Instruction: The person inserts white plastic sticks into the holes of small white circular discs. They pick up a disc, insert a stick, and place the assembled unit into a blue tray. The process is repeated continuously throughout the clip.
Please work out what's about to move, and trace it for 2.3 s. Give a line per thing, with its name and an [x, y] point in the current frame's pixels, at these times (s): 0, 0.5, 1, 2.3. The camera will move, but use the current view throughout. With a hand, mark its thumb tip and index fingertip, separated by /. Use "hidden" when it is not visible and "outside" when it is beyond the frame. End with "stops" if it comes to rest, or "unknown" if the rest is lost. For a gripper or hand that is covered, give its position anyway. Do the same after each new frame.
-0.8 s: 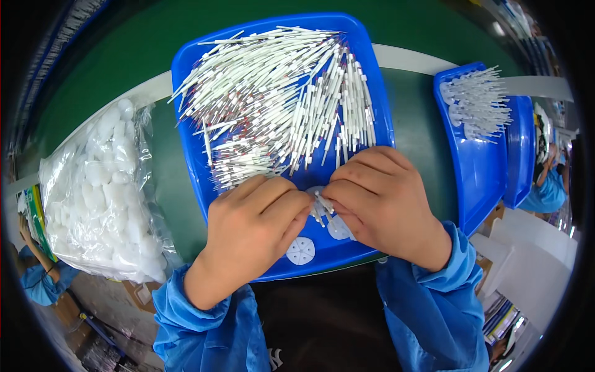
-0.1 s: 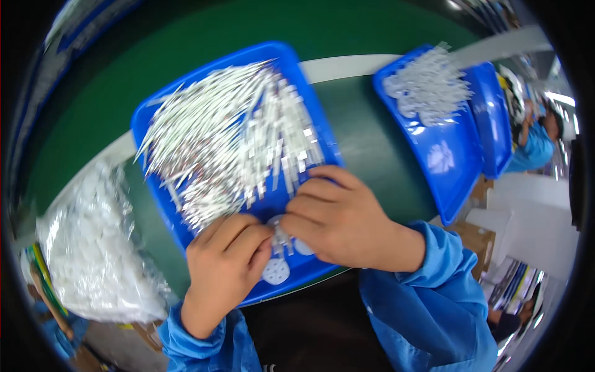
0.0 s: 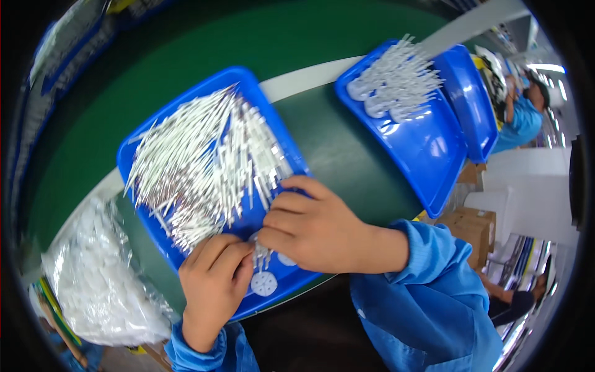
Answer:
white disc with inserted sticks: [261, 249] [399, 131] [400, 122] [400, 122]
white perforated disc: [264, 284] [264, 284] [268, 279] [186, 175]
left hand: [249, 257]/[250, 250] [228, 265]/[231, 258] [262, 289]/[261, 271] [194, 181]/[180, 152]
right hand: [288, 242]/[277, 237] [402, 147]/[406, 143] [392, 162]/[393, 156] [234, 181]/[221, 164]

